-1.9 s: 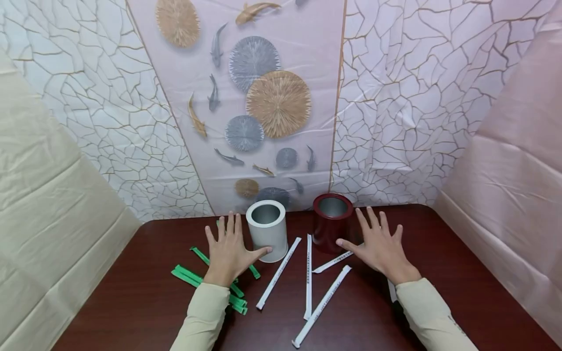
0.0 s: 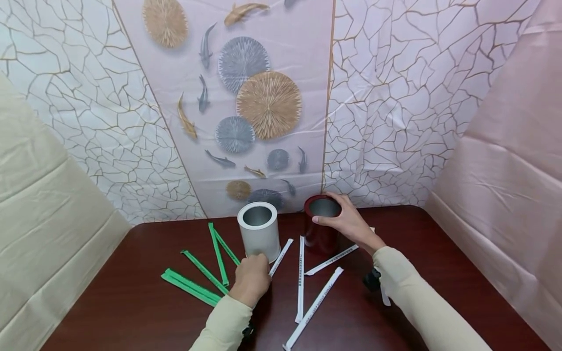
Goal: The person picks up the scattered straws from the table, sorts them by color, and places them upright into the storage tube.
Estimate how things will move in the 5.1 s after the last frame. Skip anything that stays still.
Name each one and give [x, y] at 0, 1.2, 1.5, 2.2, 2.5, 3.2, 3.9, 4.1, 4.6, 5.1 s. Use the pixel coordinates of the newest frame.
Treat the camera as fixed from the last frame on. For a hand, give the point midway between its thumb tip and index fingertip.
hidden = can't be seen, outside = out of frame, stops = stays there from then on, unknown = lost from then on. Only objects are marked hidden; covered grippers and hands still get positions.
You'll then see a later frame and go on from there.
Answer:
white wrapped straw: [273, 269] [280, 177] [288, 161] [304, 175] [310, 191] [319, 202] stops
white wrapped straw: [301, 278] [301, 278] [301, 278] [301, 278] [301, 278] [301, 278] [302, 279] [300, 280] [296, 278] [292, 261]
left hand: [271, 274] [286, 185] [297, 168] [312, 179] [318, 194] [309, 202] [306, 266] [304, 272] [303, 271] [298, 257]

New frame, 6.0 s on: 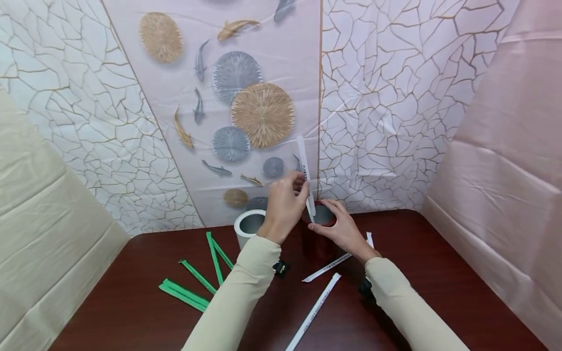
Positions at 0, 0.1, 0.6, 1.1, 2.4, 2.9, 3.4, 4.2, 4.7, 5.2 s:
white wrapped straw: [306, 176] [311, 178] [328, 201] [322, 202] stops
white wrapped straw: [332, 265] [332, 265] [332, 265] [332, 265] hidden [312, 273] [295, 264] [297, 167] [326, 204] [336, 212]
left hand: [313, 179] [318, 181] [328, 208] [316, 211] unknown

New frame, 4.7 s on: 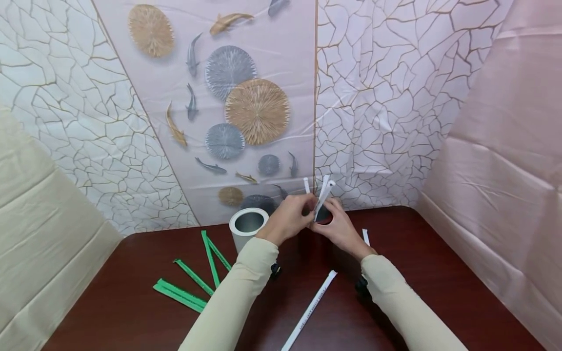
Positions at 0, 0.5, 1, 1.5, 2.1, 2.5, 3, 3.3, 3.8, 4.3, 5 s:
white wrapped straw: [322, 202] [331, 210] stops
white wrapped straw: [309, 311] [309, 311] [309, 311] [307, 312] [304, 314] [298, 290] [281, 196] [284, 172] [291, 193] [299, 208] [302, 208]
left hand: [321, 207] [311, 207] [310, 279] [315, 305] [314, 311] [307, 287] [293, 192] [291, 163] [297, 184] [308, 209] [308, 206]

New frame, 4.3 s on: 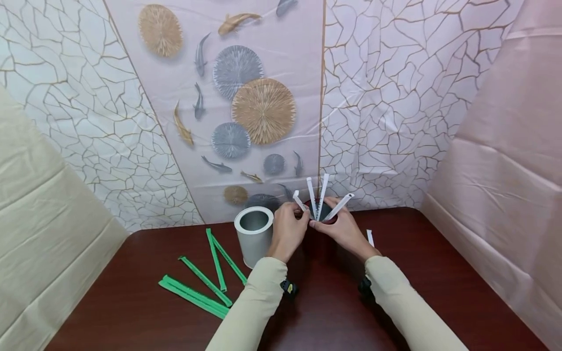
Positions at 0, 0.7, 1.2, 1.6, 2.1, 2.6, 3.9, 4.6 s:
white wrapped straw: [371, 238] [371, 238] [371, 238] [371, 238] [375, 269] [373, 268] [324, 168] [322, 207]
left hand: [313, 209] [313, 206] [332, 209] stops
right hand: [320, 208] [325, 206] [337, 197] [352, 201] [376, 253] [377, 260] [328, 168] [324, 199]

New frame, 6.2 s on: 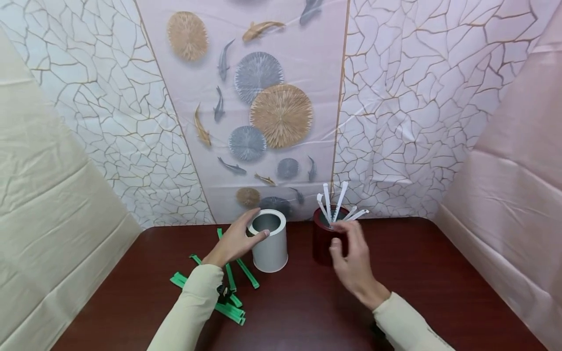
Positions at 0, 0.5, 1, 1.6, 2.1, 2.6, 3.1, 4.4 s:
green wrapped straw: [243, 265] [243, 265] [238, 259] [240, 261] [221, 212] [249, 189] [282, 216] [282, 216]
left hand: [270, 219] [260, 215] [240, 242] [241, 251] [229, 200] [256, 186] [268, 214] [226, 257]
right hand: [335, 228] [269, 219] stops

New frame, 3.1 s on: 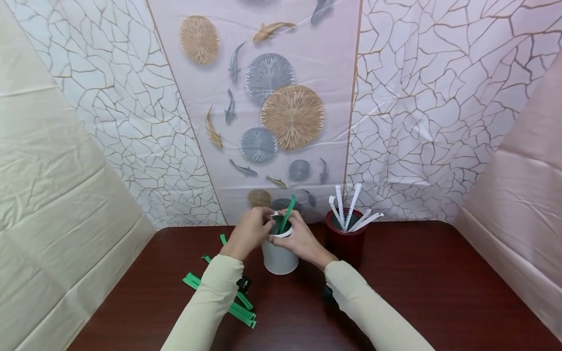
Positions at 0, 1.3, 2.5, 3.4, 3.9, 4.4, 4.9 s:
green wrapped straw: [224, 240] [235, 267] [262, 189] [278, 210] stops
green wrapped straw: [243, 299] [243, 299] [243, 299] [243, 299] [224, 278] [228, 284] [224, 256]
left hand: [279, 216] [237, 258] [270, 184] [248, 205] [228, 263] [230, 269] [232, 242]

